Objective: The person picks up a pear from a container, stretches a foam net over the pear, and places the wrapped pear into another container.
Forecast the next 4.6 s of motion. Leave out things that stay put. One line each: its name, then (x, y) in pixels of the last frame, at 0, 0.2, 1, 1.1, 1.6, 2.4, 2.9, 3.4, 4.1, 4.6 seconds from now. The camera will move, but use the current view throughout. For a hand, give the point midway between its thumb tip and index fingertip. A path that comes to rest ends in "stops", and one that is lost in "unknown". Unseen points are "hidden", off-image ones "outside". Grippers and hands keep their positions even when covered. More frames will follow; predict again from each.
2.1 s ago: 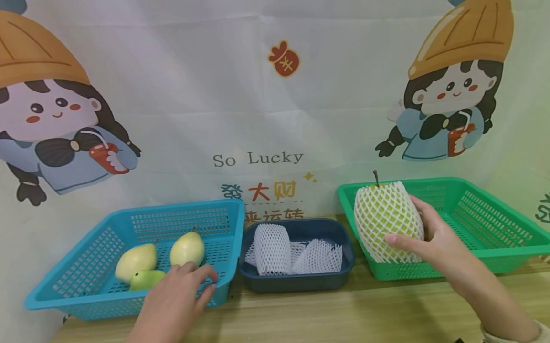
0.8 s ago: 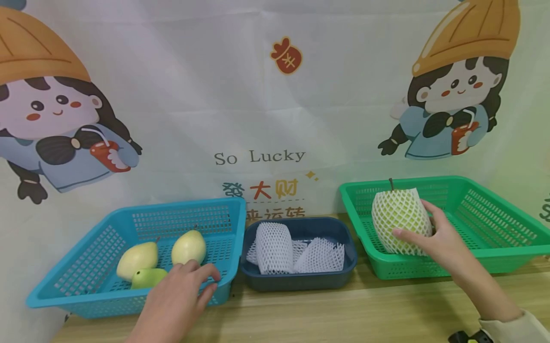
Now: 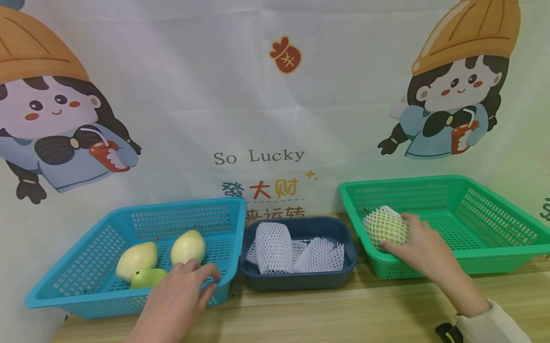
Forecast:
pear wrapped in white foam net: (387, 228) (386, 229) (385, 236) (385, 236) (387, 235) (395, 237) stops
left hand: (216, 278) (216, 278) (217, 279) (217, 279) (217, 279) (216, 278) (216, 279) (216, 279) (216, 278) (213, 267)
right hand: (377, 224) (377, 225) (378, 228) (378, 227) (376, 222) (335, 240) (314, 267) stops

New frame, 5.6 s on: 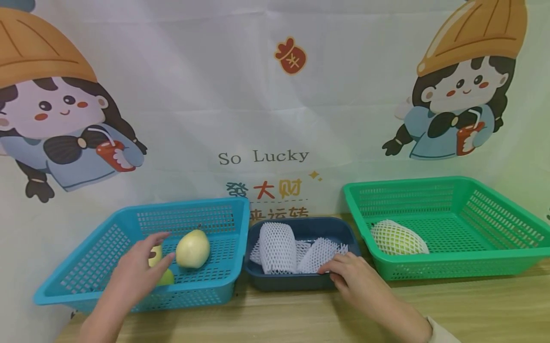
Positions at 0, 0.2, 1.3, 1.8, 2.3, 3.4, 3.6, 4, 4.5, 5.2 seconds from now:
green pear: (165, 278) (165, 278) (164, 276) (168, 273) (167, 271) (189, 257) (197, 259) (213, 266) (238, 284) (288, 322)
left hand: (175, 238) (176, 241) (168, 259) (167, 257) (165, 252) (190, 239) (199, 241) (216, 249) (242, 266) (286, 303)

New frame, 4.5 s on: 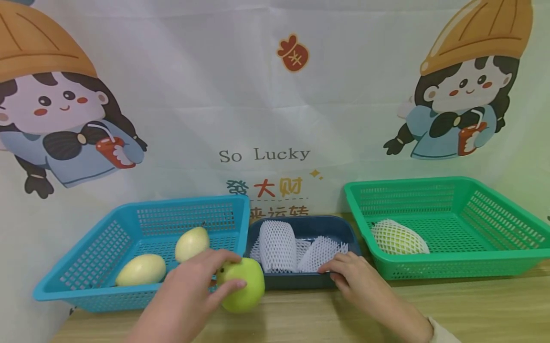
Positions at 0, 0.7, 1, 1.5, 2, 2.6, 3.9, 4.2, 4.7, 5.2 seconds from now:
green pear: (241, 285) (287, 322) (296, 325) (304, 326) stops
left hand: (242, 264) (285, 302) (294, 305) (297, 311) stops
right hand: (316, 266) (316, 266) (316, 266) (316, 266) (316, 266) (313, 252) (281, 247) (277, 251) (273, 253) (285, 243)

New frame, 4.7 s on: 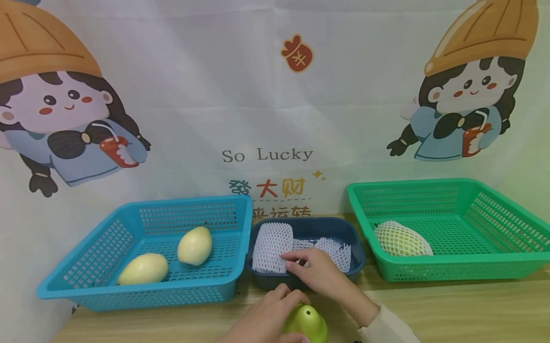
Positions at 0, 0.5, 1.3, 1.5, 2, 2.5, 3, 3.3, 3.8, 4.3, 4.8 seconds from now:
white foam net sleeve: (272, 248) (285, 242) (302, 235) (305, 245) (304, 257) (309, 273) (314, 290) (311, 295) (309, 306) (308, 310) (308, 311)
left hand: (301, 312) (300, 311) (300, 311) (296, 304) (285, 268) (288, 275) (293, 285) (293, 289) (294, 301) (292, 308) (292, 311)
right hand: (275, 254) (288, 243) (315, 239) (320, 250) (317, 269) (317, 283) (316, 292) (313, 293) (307, 301) (308, 311) (306, 315)

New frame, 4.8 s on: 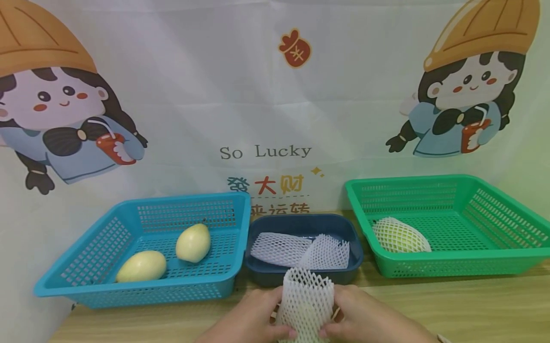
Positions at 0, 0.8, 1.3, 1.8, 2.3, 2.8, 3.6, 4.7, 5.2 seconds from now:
green pear: (304, 326) (303, 326) (302, 325) (302, 324) (305, 318) (308, 302) (308, 289) stops
white foam net sleeve: (306, 308) (306, 309) (305, 311) (304, 312) (307, 309) (308, 299) (307, 292) stops
left hand: (290, 307) (288, 311) (287, 313) (285, 316) (288, 310) (287, 298) (283, 284) (289, 278) (292, 276)
right hand: (304, 312) (300, 316) (300, 319) (300, 321) (304, 310) (313, 300) (314, 290) (307, 282) (307, 278)

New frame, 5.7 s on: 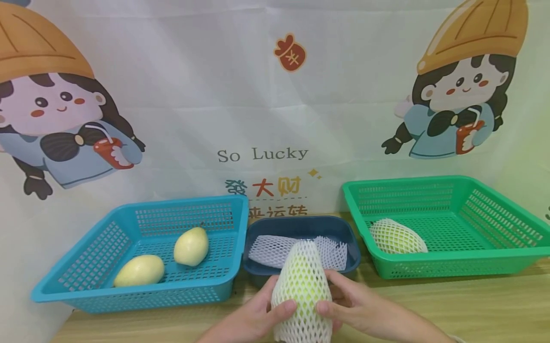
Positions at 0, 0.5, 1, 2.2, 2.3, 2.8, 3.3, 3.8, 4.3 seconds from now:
green pear: (302, 291) (302, 290) (308, 286) (319, 272) (319, 271) (325, 264) (342, 246) (365, 227) (401, 207)
white foam net sleeve: (302, 293) (302, 293) (308, 289) (318, 275) (318, 274) (324, 267) (341, 250) (364, 231) (400, 210)
left hand: (289, 279) (288, 279) (289, 278) (222, 267) (222, 270) stops
right hand: (304, 277) (300, 282) (305, 274) (314, 260) (315, 260) (320, 253) (336, 240) (360, 222) (394, 206)

